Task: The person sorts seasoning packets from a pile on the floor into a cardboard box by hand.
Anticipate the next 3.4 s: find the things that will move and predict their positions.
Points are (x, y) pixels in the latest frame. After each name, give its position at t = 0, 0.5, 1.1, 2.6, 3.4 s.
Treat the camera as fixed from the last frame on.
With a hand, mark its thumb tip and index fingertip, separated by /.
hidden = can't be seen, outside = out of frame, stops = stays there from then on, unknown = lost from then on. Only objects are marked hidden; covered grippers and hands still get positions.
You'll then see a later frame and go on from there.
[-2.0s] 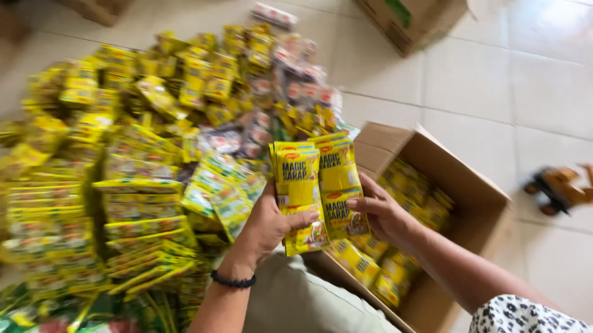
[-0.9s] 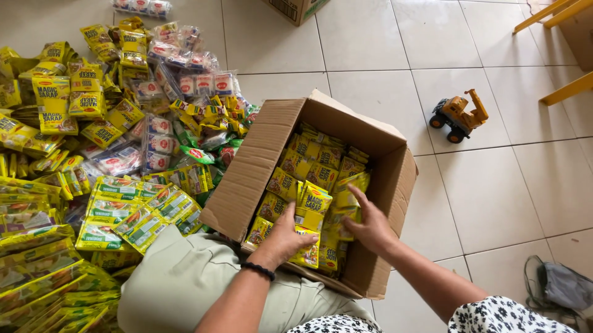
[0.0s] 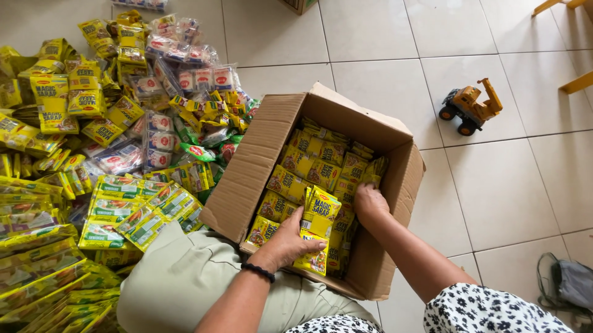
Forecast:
yellow Magic Sarap packet bundle: (317, 229) (317, 224) (328, 245) hidden hidden
left hand: (324, 245)/(317, 211) (322, 229)/(314, 206) (321, 239)/(304, 209) (239, 248)/(234, 229) outside
right hand: (362, 198)/(366, 187) (337, 194)/(329, 184) (351, 231)/(361, 221) (271, 229)/(269, 225) outside/(84, 330)

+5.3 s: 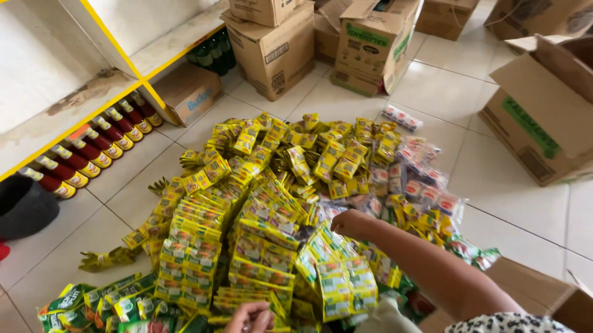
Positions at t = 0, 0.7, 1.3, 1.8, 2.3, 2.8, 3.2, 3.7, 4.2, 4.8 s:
yellow Magic Sarap packet bundle: (349, 160) (354, 159) (337, 188) (305, 206) (296, 211) (296, 216) (348, 241) outside outside outside
yellow Magic Sarap packet bundle: (328, 160) (328, 160) (328, 160) (328, 160) (325, 163) (336, 185) (382, 240) outside outside outside
left hand: (265, 316)/(263, 306) (319, 218)/(322, 217) (307, 213)/(303, 213) (300, 211)/(299, 212) (289, 217)/(290, 216) (291, 224)/(293, 221) (345, 250)/(342, 238) outside/(552, 327) outside outside
right hand: (337, 231)/(333, 230) (349, 173)/(355, 175) (342, 204)/(343, 200) (329, 183)/(333, 174) (321, 171)/(333, 174) (333, 201)/(336, 186) (393, 268)/(379, 222) outside outside outside

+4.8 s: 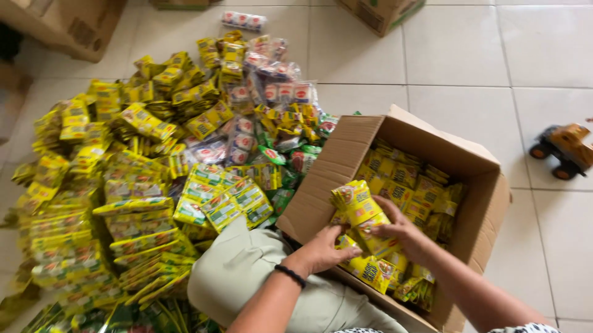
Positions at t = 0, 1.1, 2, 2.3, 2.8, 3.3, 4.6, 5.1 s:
yellow Magic Sarap packet bundle: (363, 217) (351, 226) hidden hidden hidden hidden hidden hidden
yellow Magic Sarap packet bundle: (146, 122) (146, 122) (146, 122) (146, 122) (146, 122) (145, 126) (175, 164) (166, 182)
yellow Magic Sarap packet bundle: (209, 120) (209, 120) (209, 120) (209, 120) (209, 120) (209, 120) (204, 121) (197, 146)
left hand: (359, 248)/(356, 228) (352, 272)/(344, 253) (261, 214)/(258, 215) (179, 210)/(175, 209) (159, 185)/(160, 189) (148, 158)/(150, 156) (175, 164)/(171, 161) (159, 181)/(167, 179)
right hand: (375, 230)/(370, 199) (360, 237)/(360, 207) (294, 220)/(294, 208) (220, 194)/(219, 187) (181, 144)/(186, 144) (159, 134)/(170, 134) (213, 127)/(219, 113) (205, 153)/(213, 144)

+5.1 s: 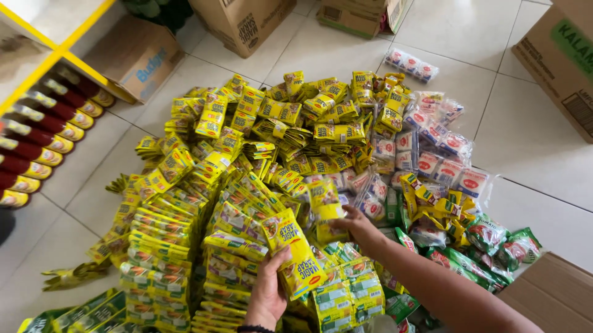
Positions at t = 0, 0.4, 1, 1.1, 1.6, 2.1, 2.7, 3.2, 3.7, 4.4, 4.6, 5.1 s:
yellow Magic Sarap packet bundle: (291, 252) (292, 312) outside outside outside outside outside outside outside hidden hidden hidden
yellow Magic Sarap packet bundle: (326, 208) (338, 296) outside outside outside outside outside outside stops
left hand: (287, 251)/(291, 245) (284, 316)/(291, 293) outside outside outside outside outside outside outside outside outside/(271, 327) (248, 234)/(252, 232)
right hand: (334, 221)/(340, 207) (358, 319)/(346, 283) outside outside outside outside outside outside outside outside (330, 270)/(330, 259) (282, 189)/(292, 182)

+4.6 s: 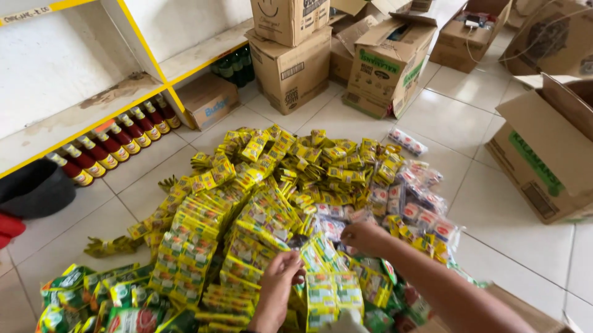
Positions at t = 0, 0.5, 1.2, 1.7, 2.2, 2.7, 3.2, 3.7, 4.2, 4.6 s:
yellow Magic Sarap packet bundle: hidden (306, 195) (311, 190) (303, 202) (303, 217) (305, 227) (305, 230) (303, 238) (478, 332) outside
yellow Magic Sarap packet bundle: (346, 175) (346, 175) (346, 175) (346, 175) (346, 175) (346, 178) (327, 205) (331, 222) outside outside
left hand: (300, 258)/(302, 256) (287, 214)/(289, 215) (294, 209)/(297, 214) (279, 192)/(295, 189) (287, 205)/(295, 210) (292, 213)/(296, 216) (296, 217)/(299, 218) (290, 218)/(298, 217) (488, 313)/(483, 299) outside
right hand: (343, 242)/(343, 238) (310, 200)/(317, 199) (320, 192)/(324, 191) (322, 212)/(324, 207) (327, 223)/(324, 219) (359, 176)/(370, 179) (335, 207)/(341, 204) (345, 243)/(334, 221) outside/(526, 331) outside

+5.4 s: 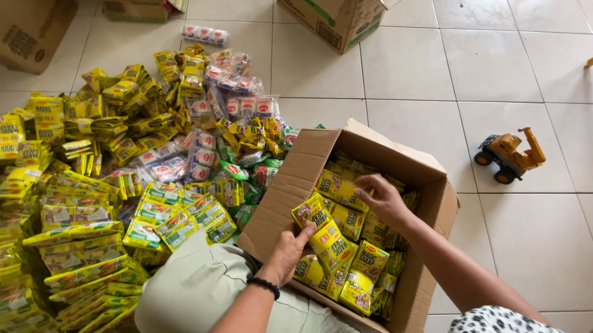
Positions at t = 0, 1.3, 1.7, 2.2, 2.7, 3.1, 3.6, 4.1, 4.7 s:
yellow Magic Sarap packet bundle: (323, 233) (340, 226) (340, 226) (340, 226) hidden hidden hidden hidden hidden
yellow Magic Sarap packet bundle: (19, 180) (19, 180) (19, 180) (19, 180) (19, 180) (19, 180) (19, 180) (24, 177) (42, 233)
left hand: (312, 225)/(317, 223) (316, 225)/(311, 215) (320, 226)/(313, 218) (312, 221)/(308, 215) (150, 222)/(155, 218) (22, 248)/(36, 245) outside/(11, 223) outside outside/(5, 212)
right hand: (355, 196)/(356, 179) (345, 170)/(352, 158) (347, 161)/(347, 164) (346, 184)/(354, 172) (194, 195)/(204, 191) (81, 182)/(91, 180) (23, 180)/(21, 168) (15, 194)/outside (51, 178)/(28, 167)

